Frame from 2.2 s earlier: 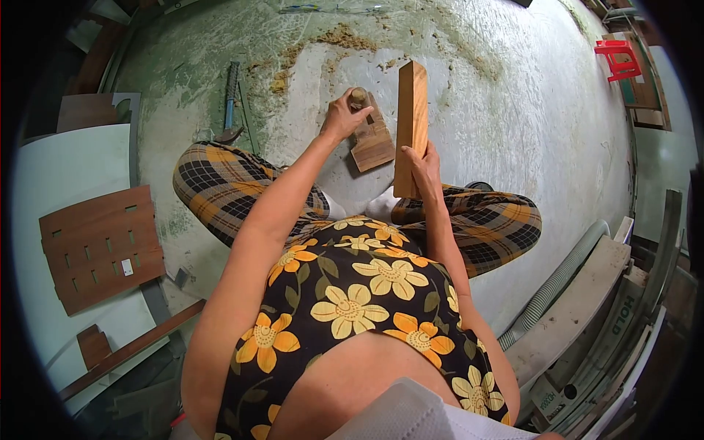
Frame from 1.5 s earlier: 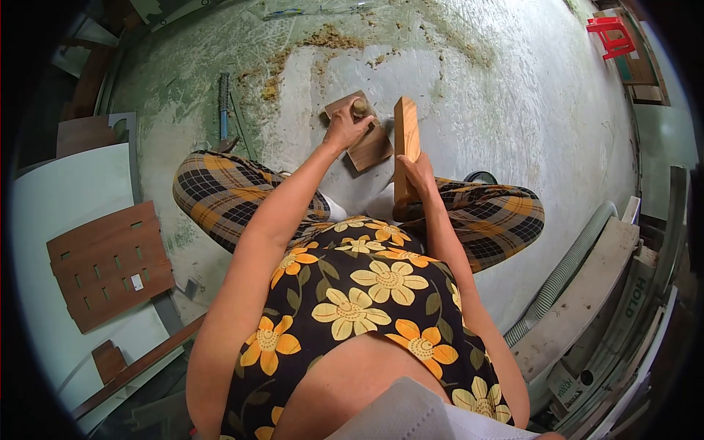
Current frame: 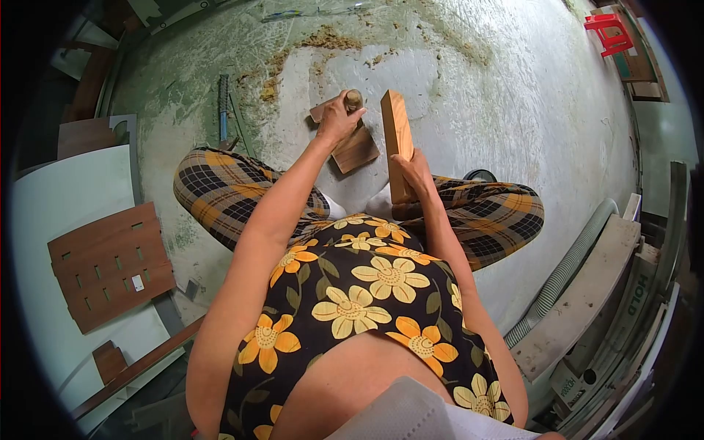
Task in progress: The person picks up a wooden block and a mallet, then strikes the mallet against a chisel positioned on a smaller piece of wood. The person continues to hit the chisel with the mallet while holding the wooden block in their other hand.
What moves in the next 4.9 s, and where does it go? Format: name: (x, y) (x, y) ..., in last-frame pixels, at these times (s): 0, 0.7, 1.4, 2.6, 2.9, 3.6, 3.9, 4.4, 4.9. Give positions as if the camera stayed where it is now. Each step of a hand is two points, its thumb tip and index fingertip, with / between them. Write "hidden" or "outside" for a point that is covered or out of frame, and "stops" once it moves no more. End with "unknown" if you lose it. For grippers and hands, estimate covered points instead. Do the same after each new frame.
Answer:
long light wooden beam (mallet): (399, 146) (392, 97) (356, 79) (415, 111) (401, 113) (362, 87) (336, 57) (330, 62) (336, 74)
wooden-handled chisel: (353, 103) (350, 97) (352, 94) (340, 93) (341, 94) (345, 93) (345, 90) stops
left hand: (364, 109)/(351, 93) (362, 105)/(350, 90) (362, 101)/(352, 86) (353, 99)/(336, 88) (354, 100)/(340, 87) (356, 98)/(345, 85) (355, 95)/(342, 82) (351, 91)/(347, 85) (351, 90)/(347, 82)
right hand: (396, 157)/(401, 155) (397, 133)/(410, 109) (379, 119)/(390, 86) (414, 145)/(424, 132) (407, 147)/(418, 126) (383, 123)/(392, 83) (367, 105)/(370, 61) (359, 102)/(362, 62) (360, 102)/(361, 65)

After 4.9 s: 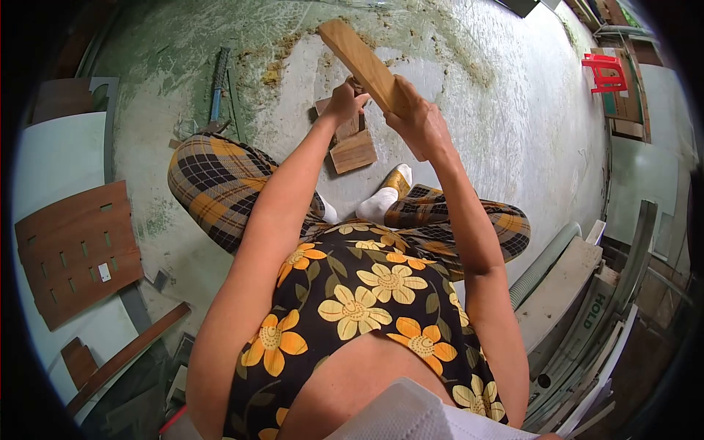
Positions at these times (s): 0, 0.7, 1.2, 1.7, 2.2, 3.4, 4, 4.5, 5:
long light wooden beam (mallet): (373, 79) (400, 74) (393, 72) (389, 82) (385, 72) (447, 113) (444, 117) (452, 126) (438, 118)
wooden-handled chisel: (357, 89) (367, 89) (370, 91) (370, 92) (366, 95) (373, 104) (365, 99) (371, 103) (368, 110)
left hand: (369, 93)/(365, 83) (376, 99)/(368, 85) (378, 101)/(371, 88) (380, 101)/(372, 87) (380, 100)/(378, 86) (384, 116)/(377, 99) (377, 112)/(368, 99) (383, 116)/(374, 103) (378, 120)/(373, 112)
right hand: (392, 114)/(400, 76) (411, 119)/(430, 79) (405, 121)/(421, 82) (400, 122)/(417, 85) (400, 128)/(418, 93) (438, 154)/(447, 136) (433, 159)/(443, 139) (440, 160)/(446, 146) (429, 157)/(437, 140)

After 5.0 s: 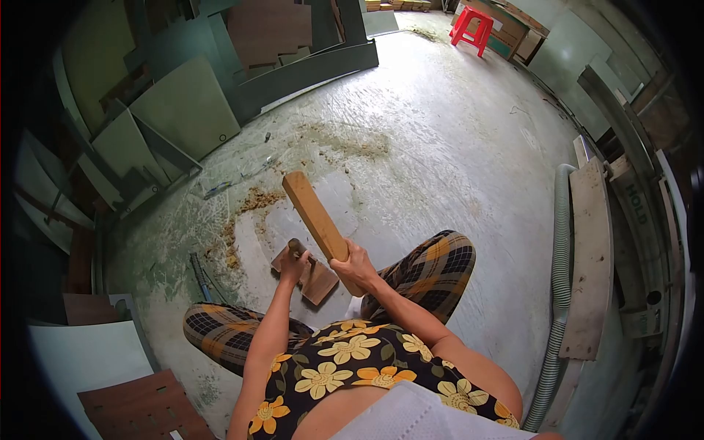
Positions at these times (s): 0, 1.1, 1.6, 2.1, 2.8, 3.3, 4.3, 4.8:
long light wooden beam (mallet): (321, 228) (322, 231) (318, 234) (325, 236) (318, 236) (313, 236) (285, 239) (286, 241)
wooden-handled chisel: (296, 250) (296, 254) (297, 248) (288, 240) stops
left hand: (307, 252)/(301, 248) (307, 256)/(302, 248) (310, 251)/(297, 244) (300, 244)/(289, 240) (301, 242)/(289, 236) (299, 240)/(288, 235) stops
right hand: (333, 260)/(337, 241) (332, 263)/(334, 243) (328, 262)/(332, 244) (334, 260)/(337, 234) (331, 261)/(330, 234) (327, 261)/(325, 232) (303, 257)/(294, 223) (306, 259)/(298, 227)

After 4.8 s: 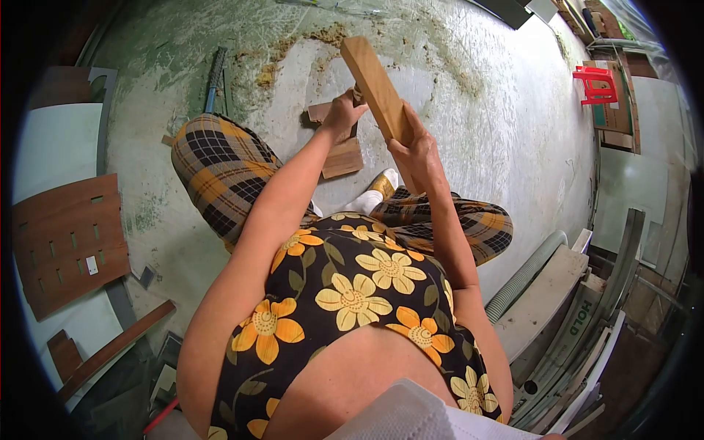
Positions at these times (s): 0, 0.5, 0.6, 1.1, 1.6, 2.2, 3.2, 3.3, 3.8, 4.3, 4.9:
left hand: (368, 104)/(363, 93) (363, 108)/(354, 93) (363, 108)/(355, 93) (362, 110)/(355, 94) (363, 111)/(355, 99) (363, 111)/(356, 96) (366, 113)/(359, 98) (367, 113)/(360, 100) (364, 114)/(356, 101) (369, 113)/(360, 102) (372, 118)/(365, 103)

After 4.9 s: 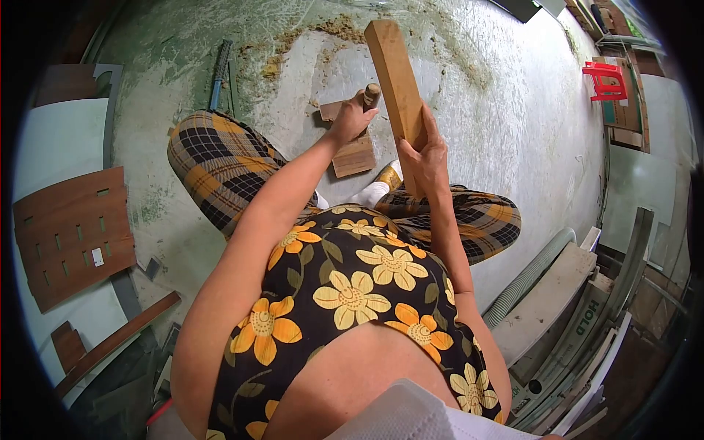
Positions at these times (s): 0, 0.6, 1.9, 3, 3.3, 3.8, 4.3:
long light wooden beam (mallet): (400, 101) (387, 109) (405, 109) (400, 103) (399, 109) (401, 112) (408, 97)

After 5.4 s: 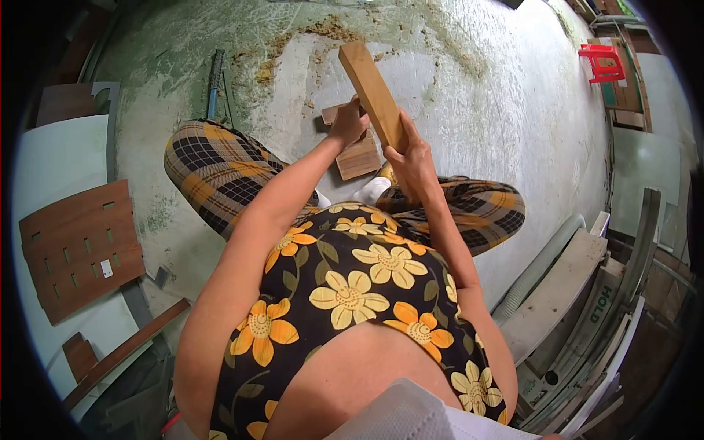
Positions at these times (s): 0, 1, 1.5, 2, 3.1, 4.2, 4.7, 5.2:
long light wooden beam (mallet): (380, 112) (408, 135) (401, 152) (386, 160) (400, 135) (393, 78) (370, 89) (377, 85)
wooden-handled chisel: (361, 108) (353, 91) (344, 87) (343, 89) (345, 91) (355, 84) stops
small notched brown wood piece: (353, 143) (358, 142) (357, 140) (350, 147) (347, 148) (332, 146) stops
left hand: (372, 111)/(367, 96) (365, 100)/(349, 90) (357, 95)/(340, 86) (355, 96)/(339, 90) (359, 99)/(345, 92) (363, 95)/(349, 85) stops
right hand: (389, 145)/(402, 107) (404, 148)/(418, 127) (398, 158)/(410, 145) (385, 167)/(396, 152) (398, 148)/(413, 128) (393, 115)/(411, 81) (380, 116)/(395, 79) (379, 116)/(399, 80)

